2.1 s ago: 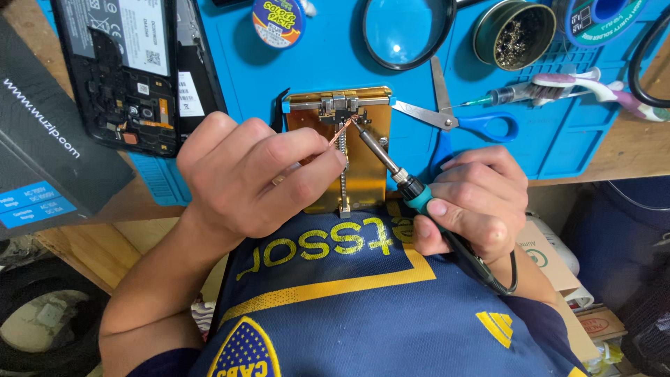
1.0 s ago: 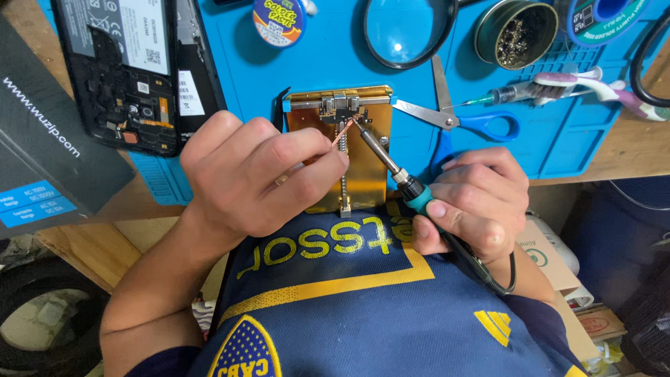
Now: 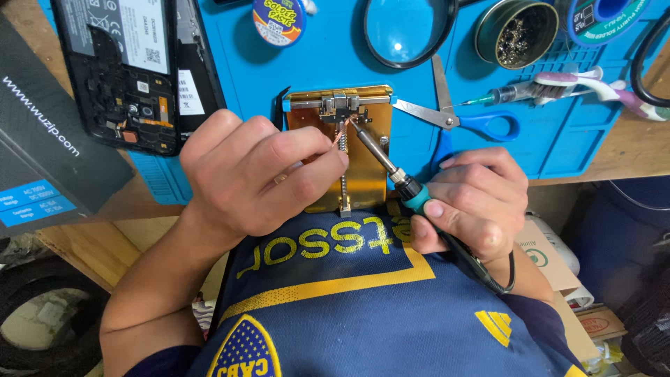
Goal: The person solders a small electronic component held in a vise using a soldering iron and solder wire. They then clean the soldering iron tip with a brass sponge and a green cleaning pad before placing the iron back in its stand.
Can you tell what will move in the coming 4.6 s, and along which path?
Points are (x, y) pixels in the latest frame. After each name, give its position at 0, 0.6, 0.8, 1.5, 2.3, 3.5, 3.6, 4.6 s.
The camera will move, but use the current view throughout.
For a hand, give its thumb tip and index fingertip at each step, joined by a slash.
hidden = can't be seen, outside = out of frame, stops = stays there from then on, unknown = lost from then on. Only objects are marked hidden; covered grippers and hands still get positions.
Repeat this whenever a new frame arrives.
left hand: (323, 137)/(339, 147) (325, 138)/(339, 147) (324, 139)/(339, 146) (318, 138)/(337, 147) (318, 136)/(338, 147) (315, 138)/(337, 147) (317, 138)/(338, 148) (323, 153)/(336, 154)

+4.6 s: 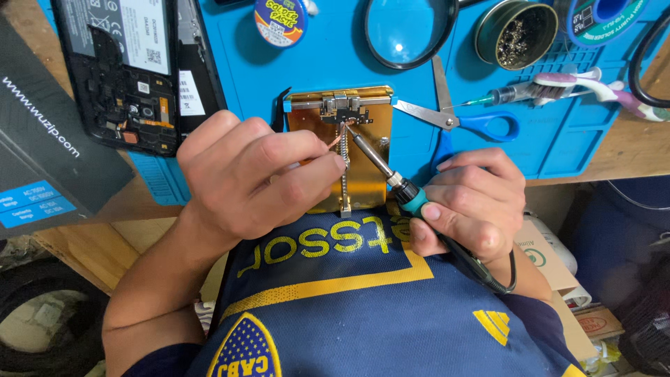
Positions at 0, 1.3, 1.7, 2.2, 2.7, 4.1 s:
soldering iron with teal grip: (414, 201) (538, 215) (542, 265) (523, 265) (611, 267) (560, 331)
copper solder wick on a white spool: (335, 141) hidden hidden hidden hidden (242, 167)
round tin of brass sponge: (516, 34) (516, 34) (516, 34) (516, 34) (516, 34) (375, 209)
left hand: (326, 154)/(338, 154) (295, 176)/(293, 180) (288, 203)/(270, 181) (280, 173)/(271, 182) (351, 175)/(340, 171) (395, 253)/(412, 204)
right hand: (416, 220)/(435, 216) (545, 261)/(574, 212) (528, 271)/(578, 258) (528, 286)/(554, 263) (575, 269)/(648, 277) (536, 354)/(515, 289)

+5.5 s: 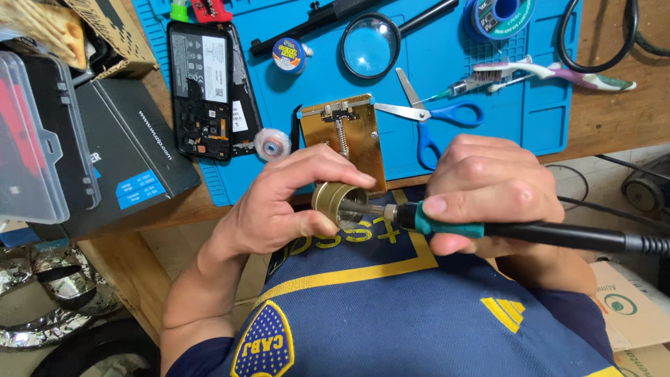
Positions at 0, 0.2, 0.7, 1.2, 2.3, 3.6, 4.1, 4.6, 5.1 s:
soldering iron with teal grip: (466, 228) (468, 218) (472, 226) (473, 204) (478, 207) (458, 206) (442, 196) (453, 203) (455, 220)
round tin of brass sponge: (340, 204) (336, 184) (347, 199) (338, 202) (337, 180) (335, 183) (340, 189) (334, 186) (333, 186)
left hand: (339, 228)/(364, 177) (357, 207)/(345, 165) (362, 212)/(367, 173) (348, 228)/(357, 181) (348, 200)/(331, 160) (350, 212)/(323, 159) (356, 208)/(332, 164) (349, 212)/(329, 166) (343, 215)/(329, 166)
right hand: (433, 243)/(431, 206) (428, 231)/(428, 199) (443, 233)/(441, 202) (459, 217)/(447, 186) (456, 217)/(450, 189) (424, 217)/(422, 188) (398, 214)/(400, 184) (409, 211)/(411, 185) (414, 232)/(413, 204)

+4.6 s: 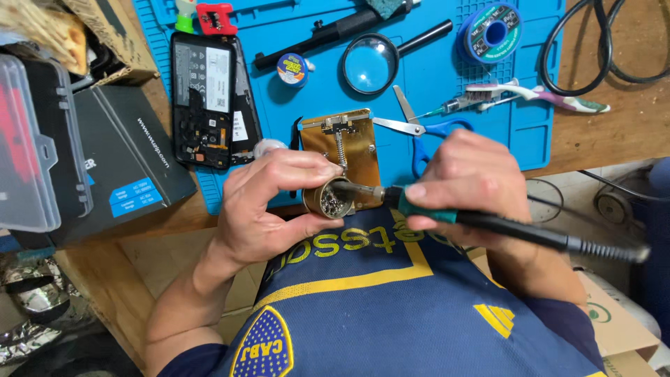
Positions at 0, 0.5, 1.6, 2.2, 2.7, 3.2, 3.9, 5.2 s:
soldering iron with teal grip: (445, 215) (447, 231) (496, 212) (626, 167) (637, 159) (622, 172) (592, 162) (477, 190)
round tin of brass sponge: (331, 197) (331, 197) (360, 170) (418, 95) (441, 78) stops
green cleaning pad: (387, 6) (387, 6) (387, 6) (387, 6) (387, 6) (387, 6) (362, 80) (399, 108)
left hand: (346, 223)/(328, 178) (343, 225)/(330, 179) (382, 195)/(372, 145) (439, 119)/(446, 72) (437, 86)/(442, 32) (392, 66)/(390, 28) (343, 71)/(320, 26) (378, 123)/(347, 79)
right hand: (404, 221)/(406, 197) (409, 241)/(408, 215) (470, 219)/(470, 190) (637, 178)/(620, 156) (641, 177)/(633, 150) (620, 184)/(618, 153) (605, 190)/(605, 149) (457, 202)/(461, 219)

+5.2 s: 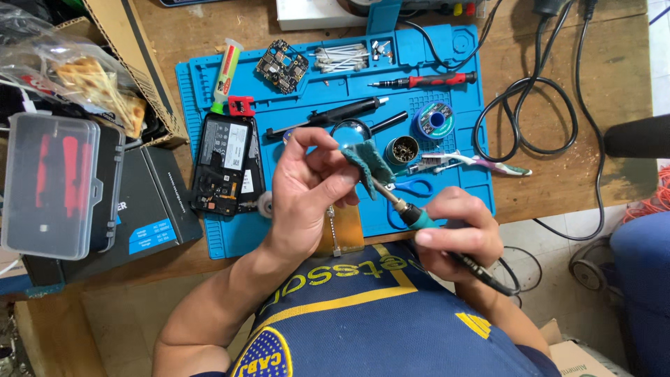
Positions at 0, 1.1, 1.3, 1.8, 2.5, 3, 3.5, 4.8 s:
soldering iron with teal grip: (426, 223) (425, 240) (453, 248) (566, 267) (535, 261) hidden hidden hidden
green cleaning pad: (366, 163) (359, 184) (338, 172) (301, 184) (286, 192) (288, 198) (281, 201) (282, 188)
left hand: (353, 172)/(332, 145) (349, 191)/(327, 148) (331, 186)/(307, 146) (315, 192)/(295, 149) (297, 190)/(286, 162) (295, 211)/(279, 173) (289, 217)/(271, 176) (286, 198)/(265, 166)
right hand: (414, 234)/(417, 244) (419, 266)/(415, 267) (457, 272)/(447, 267) (546, 266)/(561, 269) (499, 255)/(512, 254) (436, 219)/(434, 207) (452, 213)/(454, 204) (460, 252)/(466, 269)

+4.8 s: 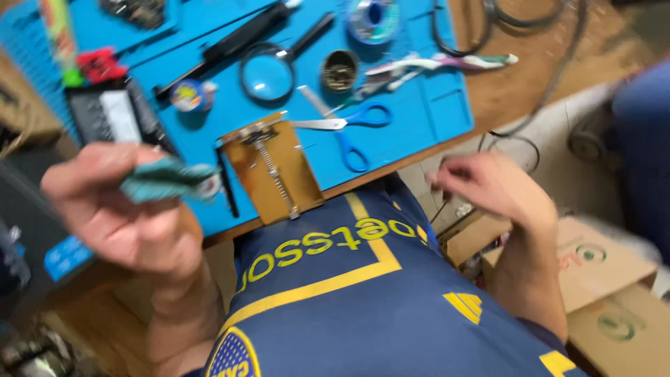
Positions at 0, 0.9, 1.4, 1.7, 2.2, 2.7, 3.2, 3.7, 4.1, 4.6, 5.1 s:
green cleaning pad: (167, 180) (172, 147) (171, 145) (190, 153) (187, 145) stops
left hand: (158, 204)/(115, 164) (156, 140)/(133, 172) (139, 149)/(150, 152) (161, 166)/(169, 166) (232, 167)/(213, 175) (234, 164)/(218, 179) (227, 164)/(227, 171) (231, 164)/(232, 169) (236, 155)/(232, 172) (237, 165)/(219, 169) (208, 171)/(214, 175)
right hand: (434, 178)/(444, 193) (336, 178)/(356, 114) (354, 160)/(376, 130) (362, 154)/(382, 130) (371, 139)/(383, 130) (378, 124)/(387, 124) (375, 118)/(387, 118) (384, 122)/(391, 120) (411, 98)/(421, 95) (354, 102)/(365, 86) (342, 7)/(361, 6)

